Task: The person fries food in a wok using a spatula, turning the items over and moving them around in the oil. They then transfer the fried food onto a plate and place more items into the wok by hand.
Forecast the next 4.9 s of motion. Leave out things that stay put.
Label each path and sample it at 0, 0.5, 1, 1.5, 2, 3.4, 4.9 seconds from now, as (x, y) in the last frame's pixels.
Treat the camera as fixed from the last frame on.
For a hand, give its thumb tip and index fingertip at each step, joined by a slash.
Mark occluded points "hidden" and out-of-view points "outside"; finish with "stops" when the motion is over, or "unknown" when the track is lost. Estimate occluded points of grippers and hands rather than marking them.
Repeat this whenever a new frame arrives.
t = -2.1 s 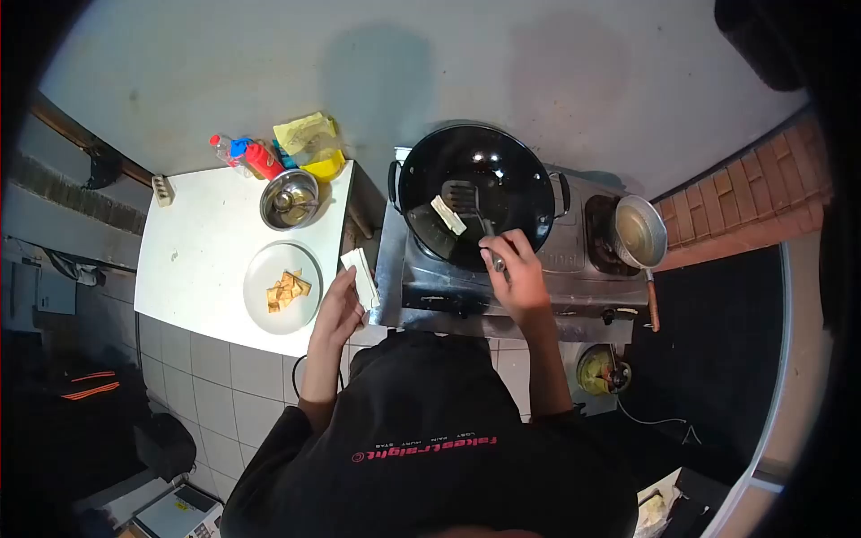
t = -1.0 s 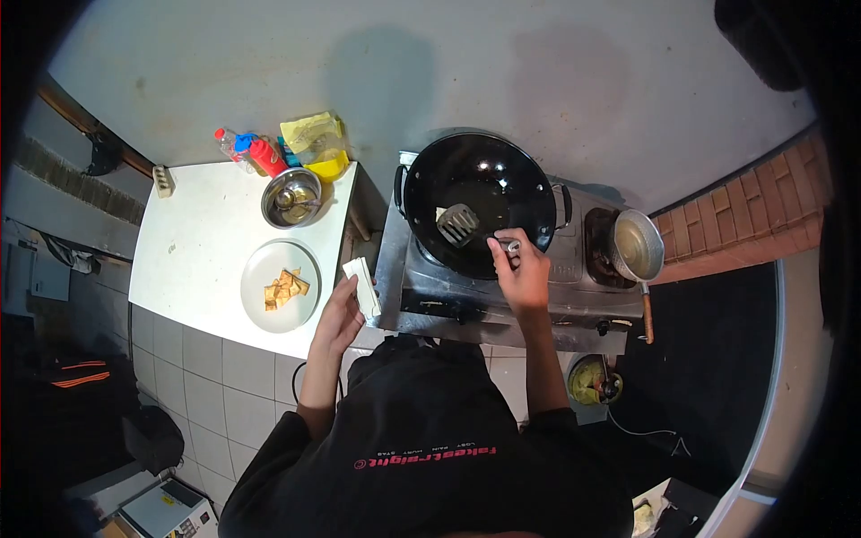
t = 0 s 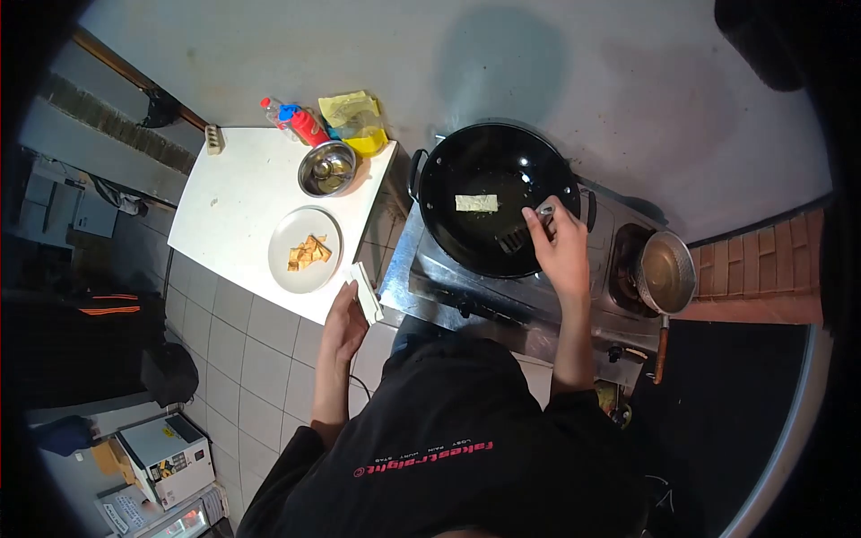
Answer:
slotted spatula with gray handle: (526, 230) (504, 228) (507, 227) (522, 222) (530, 225) (521, 226) (519, 213)
stack of raw white folded wrappers: (366, 292) (377, 281) (379, 274) (380, 271) (388, 262) (383, 282) (377, 288)
left hand: (353, 282)/(364, 276) (367, 270)/(378, 264) (368, 264)/(379, 257) (368, 260)/(379, 256) (376, 253)/(388, 249) (373, 274)/(384, 269) (365, 281)/(375, 274)
right hand: (531, 210)/(547, 217) (514, 216)/(528, 231) (516, 222)/(527, 232) (526, 221)/(538, 228) (532, 220)/(541, 235) (521, 222)/(529, 234) (521, 215)/(532, 226)

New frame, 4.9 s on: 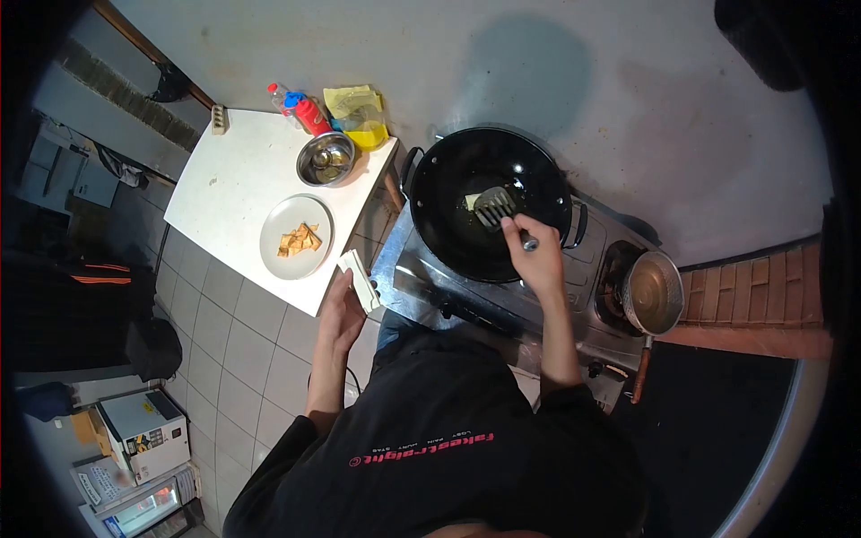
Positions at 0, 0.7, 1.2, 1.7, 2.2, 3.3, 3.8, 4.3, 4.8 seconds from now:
slotted spatula with gray handle: (506, 218) (517, 237) (517, 211) (525, 200) (516, 208) (519, 221) (524, 221) stops
rectangular fried wrapper piece: (478, 202) (498, 197) (499, 188) (489, 189) (489, 200) (498, 207) (507, 214) (508, 207) (496, 200)
right hand: (507, 220)/(517, 232) (527, 228)/(530, 239) (526, 206)/(527, 216) (532, 200)/(535, 209) (525, 208)/(523, 217) (527, 214)/(533, 226) (528, 199)/(536, 211) stops

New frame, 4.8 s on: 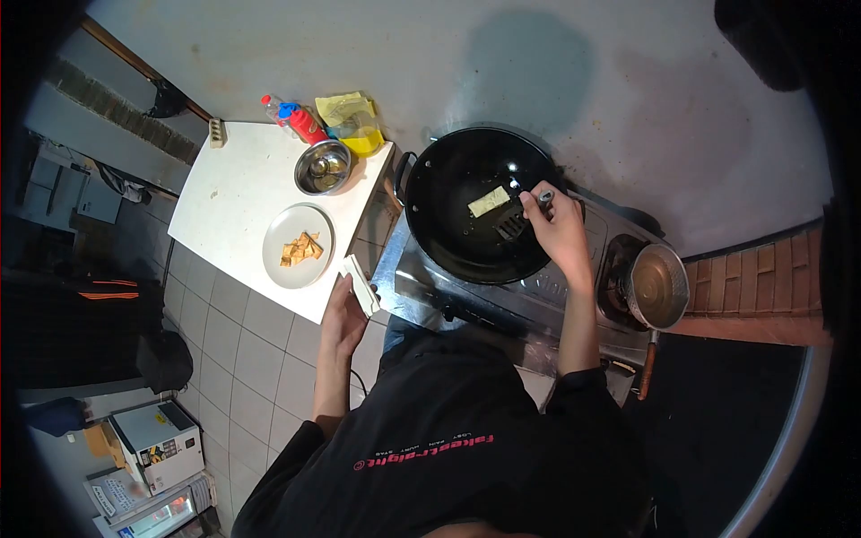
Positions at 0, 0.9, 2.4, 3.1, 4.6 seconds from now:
slotted spatula with gray handle: (521, 218) (511, 200) (507, 191) (526, 221) (515, 214)
right hand: (525, 195)/(534, 206) (523, 179)/(527, 198) (516, 186)/(523, 199) (536, 206)/(544, 222) (525, 195)/(531, 210)

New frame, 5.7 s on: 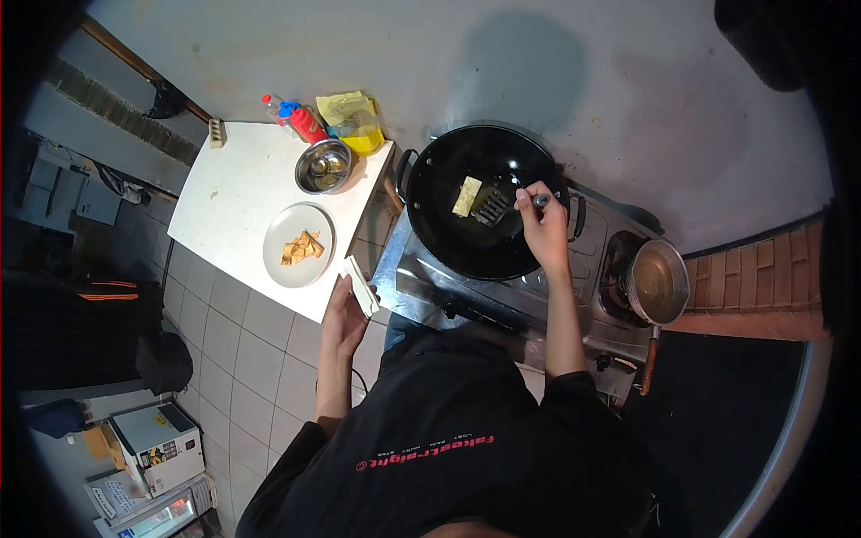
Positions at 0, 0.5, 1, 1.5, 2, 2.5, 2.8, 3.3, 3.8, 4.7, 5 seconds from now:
slotted spatula with gray handle: (511, 207) (500, 196) (521, 200) (514, 221) (520, 210) (511, 210) (528, 209) (534, 209) (513, 198) (506, 200) (501, 219)
rectangular fried wrapper piece: hidden (460, 210) (470, 206) (476, 209) (474, 202) (479, 195) (489, 206) (501, 205) (483, 194) (475, 183) (469, 201)
right hand: (521, 191)/(528, 205) (513, 183)/(520, 197) (529, 187)/(536, 201) (532, 201)/(533, 216) (538, 190)/(539, 204) (523, 195)/(527, 209) (546, 196)/(549, 209) (555, 187)/(558, 189) (538, 191)/(538, 191) (524, 208)/(523, 204) (526, 236)/(524, 231)

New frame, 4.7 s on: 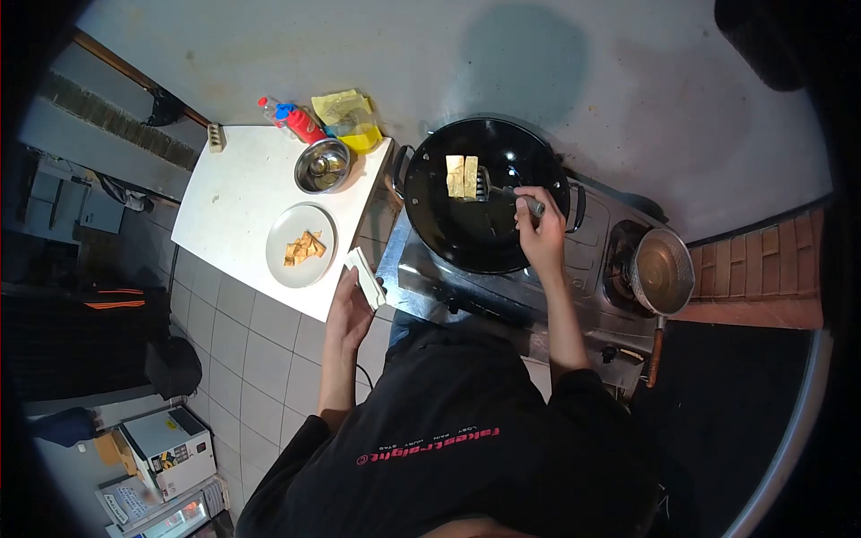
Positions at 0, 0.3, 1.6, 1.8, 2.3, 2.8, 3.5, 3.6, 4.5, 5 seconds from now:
slotted spatula with gray handle: (503, 192) (498, 212) (508, 245) (512, 245) (512, 248) (506, 255) (502, 257) stops
rectangular fried wrapper piece: (455, 176) (449, 192) (460, 210) (462, 213) (465, 214) (462, 214) (462, 215) (461, 215) (462, 223) (465, 223)
rectangular fried wrapper piece: (471, 176) (465, 195) (477, 217) (478, 218) (480, 218) (477, 219) (477, 220) (476, 221) (475, 228) (478, 227)
left hand: (354, 269)/(364, 261) (353, 269)/(364, 261) (361, 269)/(370, 263) (362, 269)/(373, 263) (367, 268)/(379, 264) stops
right hand: (521, 200)/(520, 195) (524, 228)/(522, 222) (539, 279)/(535, 285) (544, 279)/(541, 286) (542, 275)/(542, 289) (530, 288)/(528, 297) (522, 298)/(522, 301) (520, 300)/(521, 303) stops

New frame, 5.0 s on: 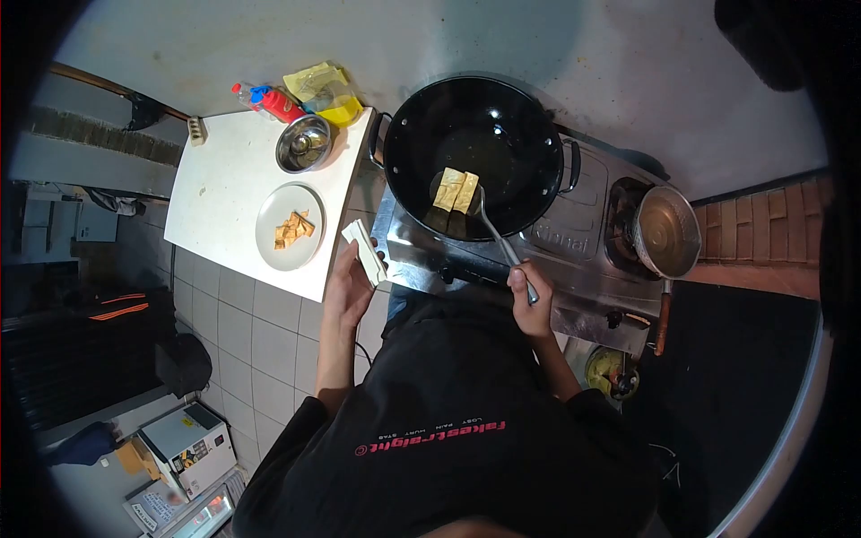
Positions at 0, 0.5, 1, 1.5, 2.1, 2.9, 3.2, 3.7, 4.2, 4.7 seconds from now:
slotted spatula with gray handle: (492, 230) (492, 231) (493, 230) (494, 230) (494, 230) (515, 228) (508, 229) (519, 224) (517, 227) (482, 225)
rectangular fried wrapper piece: (448, 190) (450, 192) (452, 191) (453, 191) (454, 191) (465, 199) (457, 198) (469, 199) (466, 201) (436, 186)
rectangular fried wrapper piece: (465, 192) (467, 194) (469, 194) (469, 194) (470, 194) (482, 199) (475, 200) (486, 199) (484, 200) (452, 190)

